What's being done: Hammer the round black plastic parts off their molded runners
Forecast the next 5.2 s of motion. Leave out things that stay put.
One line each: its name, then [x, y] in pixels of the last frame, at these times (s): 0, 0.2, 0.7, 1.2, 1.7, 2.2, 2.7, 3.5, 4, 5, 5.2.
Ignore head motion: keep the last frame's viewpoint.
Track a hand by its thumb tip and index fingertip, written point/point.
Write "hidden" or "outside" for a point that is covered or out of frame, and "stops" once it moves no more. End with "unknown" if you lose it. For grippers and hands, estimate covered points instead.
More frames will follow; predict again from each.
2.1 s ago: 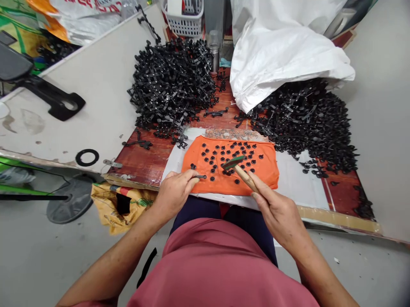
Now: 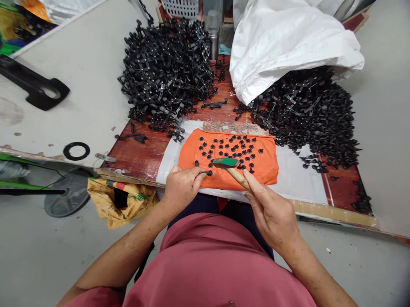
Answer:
wooden-handled hammer with green head: [245, 183] [241, 187] [237, 189] [238, 185] [250, 181] [253, 186] [243, 182] [253, 195] [243, 198] [238, 181] [237, 181]
black plastic runner strip: [203, 172] [202, 173] [203, 173] [193, 179] [192, 168] [204, 166] [226, 188] [192, 180] [204, 178] stops
left hand: [203, 174]/[204, 175] [203, 175]/[202, 176] [204, 175]/[202, 175] [184, 173]/[201, 171] [188, 173]/[191, 169] [202, 164]/[210, 154] [223, 187]/[230, 178] [197, 167]/[194, 170] [206, 163]/[203, 166] stops
right hand: [249, 194]/[241, 172] [246, 195]/[236, 175] [244, 196]/[232, 175] [240, 190]/[231, 172] [252, 191]/[245, 169] [258, 198]/[251, 177] [230, 186]/[231, 185] [251, 202]/[242, 190] [248, 204]/[239, 184] [240, 186]/[232, 166] [241, 187]/[231, 167]

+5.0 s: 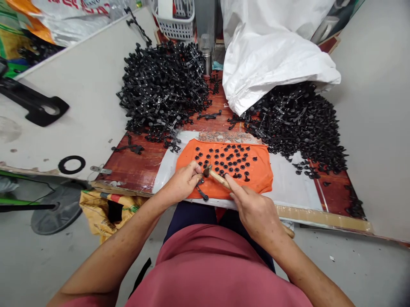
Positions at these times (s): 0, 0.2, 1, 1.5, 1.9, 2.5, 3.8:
wooden-handled hammer with green head: [234, 189] [233, 189] [238, 196] [226, 198] [230, 198] [230, 199] [227, 189]
black plastic runner strip: [199, 188] [199, 187] [191, 183] [185, 190] [189, 192] stops
left hand: [201, 174]/[200, 175] [201, 174]/[200, 176] [197, 171]/[191, 172] [194, 177]/[192, 178] [194, 179]/[192, 180] [193, 182]/[193, 183] [193, 180]/[190, 182]
right hand: [236, 195]/[227, 175] [237, 195]/[227, 175] [242, 202]/[235, 182] [228, 203]/[218, 185] [233, 205]/[224, 185] [232, 205]/[225, 186] [230, 200]/[220, 178]

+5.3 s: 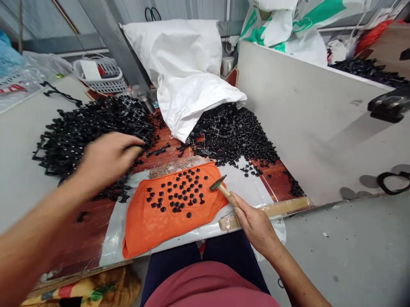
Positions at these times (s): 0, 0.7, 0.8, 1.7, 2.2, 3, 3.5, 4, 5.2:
wooden-handled hammer with green head: [234, 204] [235, 204] [235, 204] [236, 201] [236, 202] [221, 203] [184, 207] [172, 213] [222, 208]
black plastic runner strip: hidden [199, 122] [191, 137] [150, 220] [153, 219] [155, 215] [155, 216] [152, 233] [143, 226]
left hand: [137, 145]/[141, 145] [207, 124]/[208, 126] [201, 133]/[200, 136] [150, 213]/[147, 227] [153, 211]/[151, 224] [156, 212]/[156, 221] [157, 212]/[158, 220] [159, 230]/[154, 223] [144, 211]/[138, 227]
right hand: [238, 208]/[231, 192] [240, 209]/[230, 194] [240, 208]/[231, 194] [236, 207]/[233, 194] [235, 207]/[233, 194] [224, 212]/[219, 193] [191, 217]/[176, 199] [164, 228]/[165, 221] [214, 218]/[216, 214]

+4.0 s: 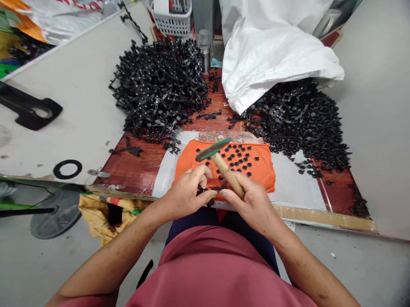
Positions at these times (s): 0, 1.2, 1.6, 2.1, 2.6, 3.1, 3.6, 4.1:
wooden-handled hammer with green head: [232, 180] [276, 196] [260, 194] [246, 185] [244, 185] [229, 168] [225, 172] [226, 175]
black plastic runner strip: [209, 190] [193, 180] stops
left hand: [213, 190]/[209, 182] [196, 168]/[188, 179] [196, 168]/[188, 178] [196, 166]/[184, 174] [196, 166]/[185, 176] [196, 167]/[186, 177] [197, 168]/[187, 178] [197, 168]/[189, 180]
right hand: [224, 190]/[222, 185] [266, 201]/[264, 198] [260, 200]/[252, 190] [249, 193]/[242, 175] [247, 192]/[239, 174] [231, 177]/[222, 157] [229, 179]/[218, 160] [229, 180]/[216, 163]

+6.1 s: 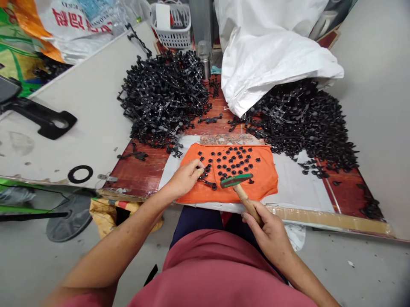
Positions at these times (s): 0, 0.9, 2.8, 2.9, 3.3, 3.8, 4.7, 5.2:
wooden-handled hammer with green head: [250, 208] [236, 184] [305, 197] [307, 199] [309, 201] [303, 200] [294, 199] [259, 176]
black plastic runner strip: hidden hidden hidden hidden [227, 113] [181, 160] [192, 164] [192, 167]
left hand: [202, 170]/[203, 173] [201, 172]/[203, 172] [245, 126]/[242, 120] [243, 126]/[241, 120] [226, 116]/[232, 116] [179, 154]/[183, 163] [193, 160]/[188, 170] [193, 163]/[191, 172]
right hand: [247, 213]/[241, 208] [242, 189]/[227, 168] [302, 203]/[297, 192] stops

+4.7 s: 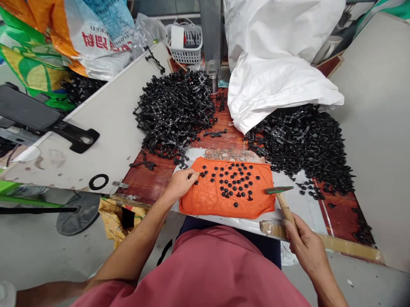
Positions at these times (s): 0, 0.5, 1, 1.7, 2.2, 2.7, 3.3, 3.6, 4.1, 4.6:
wooden-handled hammer with green head: [290, 217] [257, 195] [226, 185] [228, 178] [228, 178] [226, 189] [259, 193] [257, 195] [245, 187] [242, 181]
black plastic runner strip: [196, 177] [196, 180] [196, 181] [193, 184] [209, 184] [199, 173] [197, 178] stops
left hand: [197, 175]/[192, 183] [198, 176]/[195, 184] [198, 176]/[194, 184] [196, 174]/[192, 183] [203, 185]/[199, 175] [197, 170]/[197, 174] unknown
right hand: [285, 221]/[282, 212] [261, 204]/[255, 187] [228, 189]/[220, 173] [228, 183]/[222, 170] [219, 185]/[220, 184] [220, 198]/[218, 187] [251, 197]/[249, 189] [250, 200]/[247, 193] [245, 191]/[239, 180] [243, 185]/[237, 173]

